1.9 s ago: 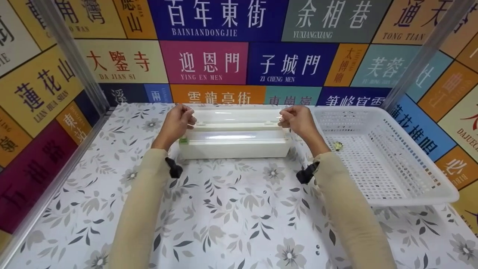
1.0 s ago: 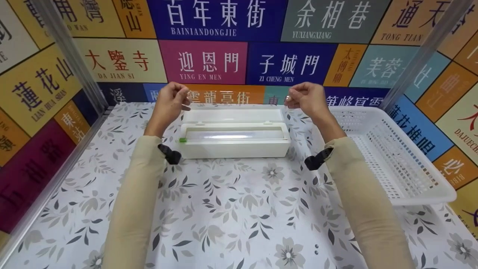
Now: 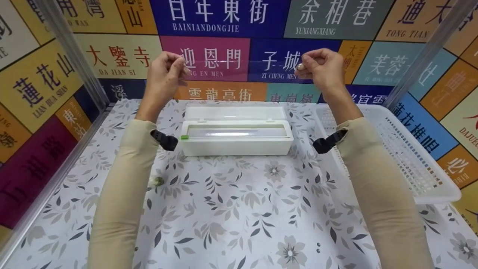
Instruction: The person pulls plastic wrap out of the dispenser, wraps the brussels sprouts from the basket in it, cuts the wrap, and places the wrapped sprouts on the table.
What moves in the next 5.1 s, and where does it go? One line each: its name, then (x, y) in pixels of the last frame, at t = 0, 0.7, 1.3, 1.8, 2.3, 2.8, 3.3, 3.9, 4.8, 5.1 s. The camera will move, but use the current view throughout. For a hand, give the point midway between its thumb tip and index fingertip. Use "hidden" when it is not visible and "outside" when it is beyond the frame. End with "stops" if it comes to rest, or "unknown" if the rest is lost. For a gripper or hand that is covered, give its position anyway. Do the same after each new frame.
clear plastic wrap sheet: (240, 93) (240, 107) (242, 137) (241, 158) (239, 170) (238, 173) (238, 173) (237, 173) (238, 176) (238, 178)
left hand: (189, 57) (185, 81) (186, 126) (196, 171) (195, 197) (196, 204) (196, 200) (196, 200) (198, 198) (199, 197)
right hand: (308, 54) (314, 72) (312, 117) (302, 154) (295, 180) (297, 179) (292, 187) (291, 192) (296, 184) (303, 169)

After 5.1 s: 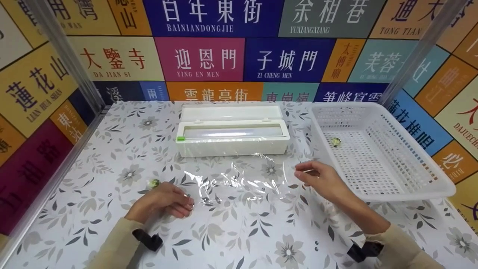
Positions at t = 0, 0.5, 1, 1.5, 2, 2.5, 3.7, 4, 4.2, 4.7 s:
brussels sprout: (335, 142) (335, 142) (335, 142) (335, 142) (335, 142) (335, 142) (343, 116) (347, 110) (342, 108) (321, 109)
right hand: (300, 167) (328, 128) (345, 104) (351, 105) (347, 123) (342, 132) (347, 109) (351, 104) (346, 101) (324, 102)

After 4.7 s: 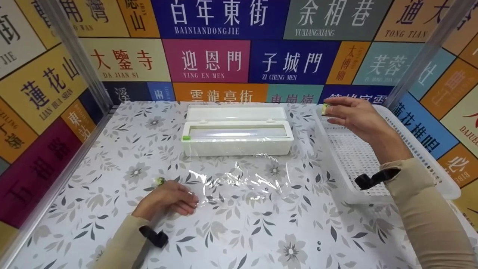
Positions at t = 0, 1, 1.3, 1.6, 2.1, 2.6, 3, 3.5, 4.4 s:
brussels sprout: (325, 109) (257, 156) (247, 169) (242, 179) (239, 186) stops
right hand: (328, 103) (262, 150) (251, 164) (246, 174) (244, 182) (255, 177) (276, 182) (287, 194) (288, 182)

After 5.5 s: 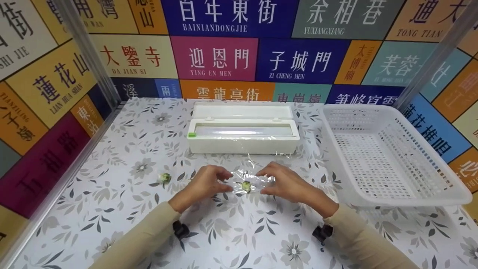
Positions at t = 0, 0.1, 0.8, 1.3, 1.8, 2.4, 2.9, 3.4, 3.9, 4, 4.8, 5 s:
clear plastic wrap sheet: (243, 168) (243, 168) (244, 164) (244, 164) (245, 162) (245, 160) stops
brussels sprout: (246, 186) (246, 186) (246, 185) (246, 185) (246, 182) (248, 178) (248, 177) (249, 174) (248, 172) (248, 171) (248, 167) (248, 166)
left hand: (237, 180) (242, 181) (250, 184) (250, 182) (250, 178) (252, 176) (249, 170) (252, 170) (250, 164) (250, 159) (252, 164) (251, 163)
right hand: (263, 180) (259, 181) (252, 183) (254, 182) (253, 181) (254, 174) (255, 173) (258, 165) (255, 171) (255, 170) (255, 164) (254, 162)

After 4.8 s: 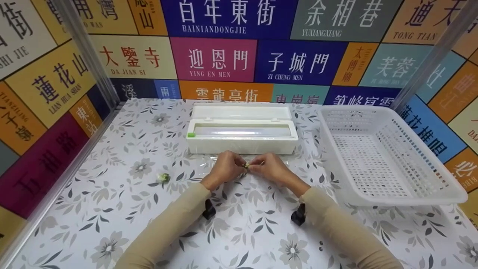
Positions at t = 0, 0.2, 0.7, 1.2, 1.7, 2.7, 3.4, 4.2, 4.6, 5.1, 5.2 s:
left hand: (251, 164) (250, 163) (250, 161) (249, 158) (248, 157) (229, 147) (201, 132) stops
right hand: (253, 164) (253, 163) (252, 161) (253, 160) (252, 157) (254, 147) (225, 128) (201, 128) (198, 130) (203, 130) (206, 130)

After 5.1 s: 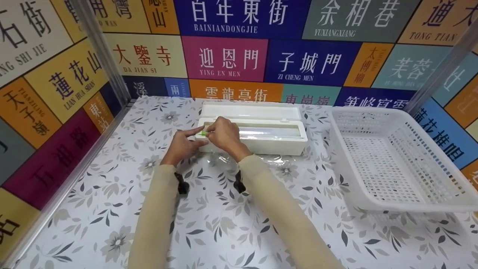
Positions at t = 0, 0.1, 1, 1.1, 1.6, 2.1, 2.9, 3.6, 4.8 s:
green slide cutter: (204, 133) (206, 133) (249, 135) (249, 135) (255, 135) (274, 136) (279, 137) (282, 137) (297, 137)
right hand: (212, 129) (215, 129) (256, 131) (256, 131) (263, 131) (281, 132) (286, 133) (288, 133) (303, 133)

